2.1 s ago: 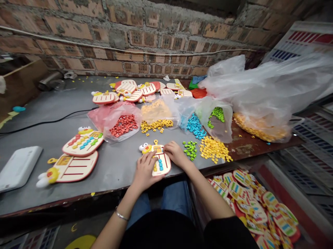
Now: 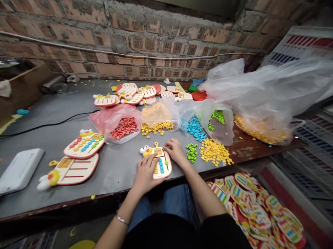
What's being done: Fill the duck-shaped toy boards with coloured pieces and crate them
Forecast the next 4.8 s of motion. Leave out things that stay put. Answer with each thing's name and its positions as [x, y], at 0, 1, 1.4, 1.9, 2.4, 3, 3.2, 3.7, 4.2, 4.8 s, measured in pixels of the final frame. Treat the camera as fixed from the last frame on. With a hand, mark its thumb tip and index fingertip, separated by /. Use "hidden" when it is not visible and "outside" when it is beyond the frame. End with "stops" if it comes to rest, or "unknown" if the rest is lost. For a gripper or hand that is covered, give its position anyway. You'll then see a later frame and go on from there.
right hand: [163, 147]/[163, 149] [164, 149]/[162, 151] [185, 147]/[183, 146] [167, 148]/[166, 149] [195, 147]/[193, 149] [197, 145]/[194, 146] [181, 149]/[178, 150] [176, 155]/[174, 156] [169, 150]/[168, 152] [162, 150]/[160, 147]

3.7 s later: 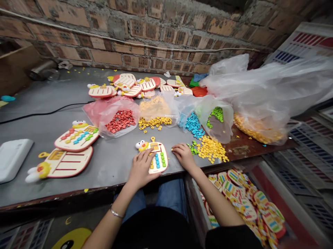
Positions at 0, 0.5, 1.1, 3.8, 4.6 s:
left hand: [158, 172]/[156, 153] [158, 172]/[157, 153] [158, 172]/[156, 154] [133, 167]/[133, 158] [129, 166]/[131, 158]
right hand: [173, 151]/[171, 152] [166, 146]/[165, 148] [159, 146]/[157, 142] [210, 146]/[208, 142] [133, 100]/[130, 95]

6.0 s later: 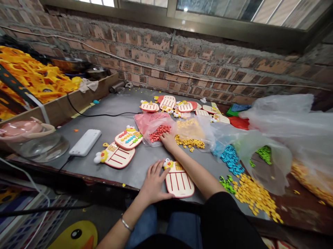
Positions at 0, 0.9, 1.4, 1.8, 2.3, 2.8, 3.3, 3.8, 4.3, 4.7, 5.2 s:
small red piece: hidden hidden hidden [172, 171] [172, 184] stops
left hand: [172, 196]/[171, 168] [174, 194]/[171, 168] [172, 192]/[167, 163] [172, 194]/[168, 164] [173, 195]/[169, 165] [172, 193]/[170, 165] [172, 193]/[170, 165] [172, 193]/[169, 163] [172, 194]/[168, 161] stops
right hand: [162, 139]/[160, 139] [186, 166]/[184, 169] [178, 171]/[176, 164] [169, 179]/[165, 168] [162, 138]/[160, 139] [187, 160]/[184, 160] [185, 170]/[182, 165] [177, 170]/[174, 163] [170, 170]/[170, 165] [166, 169]/[168, 169] [165, 170]/[166, 170]

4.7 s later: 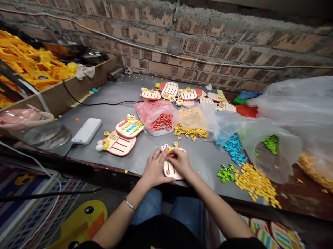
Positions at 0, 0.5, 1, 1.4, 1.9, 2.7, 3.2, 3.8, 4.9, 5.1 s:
duck-shaped toy board: [174, 165] [176, 164] [175, 163] [176, 163] [177, 163] [182, 156] [181, 156] stops
left hand: [172, 179]/[169, 149] [172, 180]/[168, 149] [172, 179]/[168, 149] [172, 179]/[168, 149] [173, 178]/[171, 150] [177, 157]/[177, 140] [174, 148]/[177, 142] [173, 146]/[178, 143] [174, 150]/[175, 141] [174, 149]/[173, 142]
right hand: [167, 157]/[169, 157] [166, 158]/[167, 158] [169, 162]/[167, 161] [171, 134]/[168, 134] [185, 141]/[182, 142] [232, 178]/[227, 176] [214, 162]/[211, 162] [191, 147]/[190, 149] [168, 129]/[166, 128] [168, 126]/[165, 126]

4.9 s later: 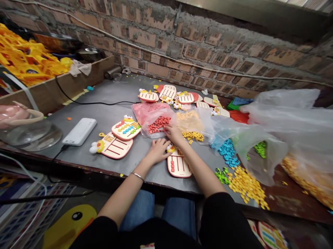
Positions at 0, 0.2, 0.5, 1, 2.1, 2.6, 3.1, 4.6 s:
small red piece: hidden hidden [187, 144] [185, 157] [172, 159] stops
small yellow piece: hidden hidden hidden hidden [190, 149] [186, 155] [178, 171] [178, 171]
left hand: [172, 153]/[172, 144] [172, 152]/[170, 145] [172, 151]/[170, 146] [171, 151]/[169, 147] [172, 151]/[177, 149] stops
right hand: [166, 131]/[163, 131] [166, 128]/[162, 128] [188, 145]/[184, 144] [185, 156]/[183, 157] [190, 150]/[190, 149] [186, 158]/[184, 155] [188, 146]/[186, 144] [193, 141]/[190, 141]

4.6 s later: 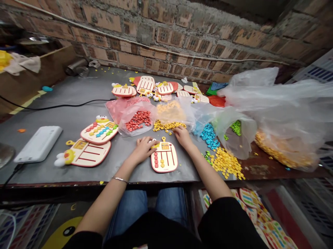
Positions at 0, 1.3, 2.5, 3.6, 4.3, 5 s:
small yellow piece: hidden [159, 150] [161, 158] stops
small yellow piece: hidden hidden [169, 148] [161, 154] stops
small blue piece: hidden hidden hidden [195, 138] [168, 150] [169, 164]
right hand: [175, 132]/[172, 132] [161, 156]/[159, 151] [168, 150]/[168, 152] [195, 139]/[194, 137] [169, 151]/[167, 144] [199, 138]/[198, 138]

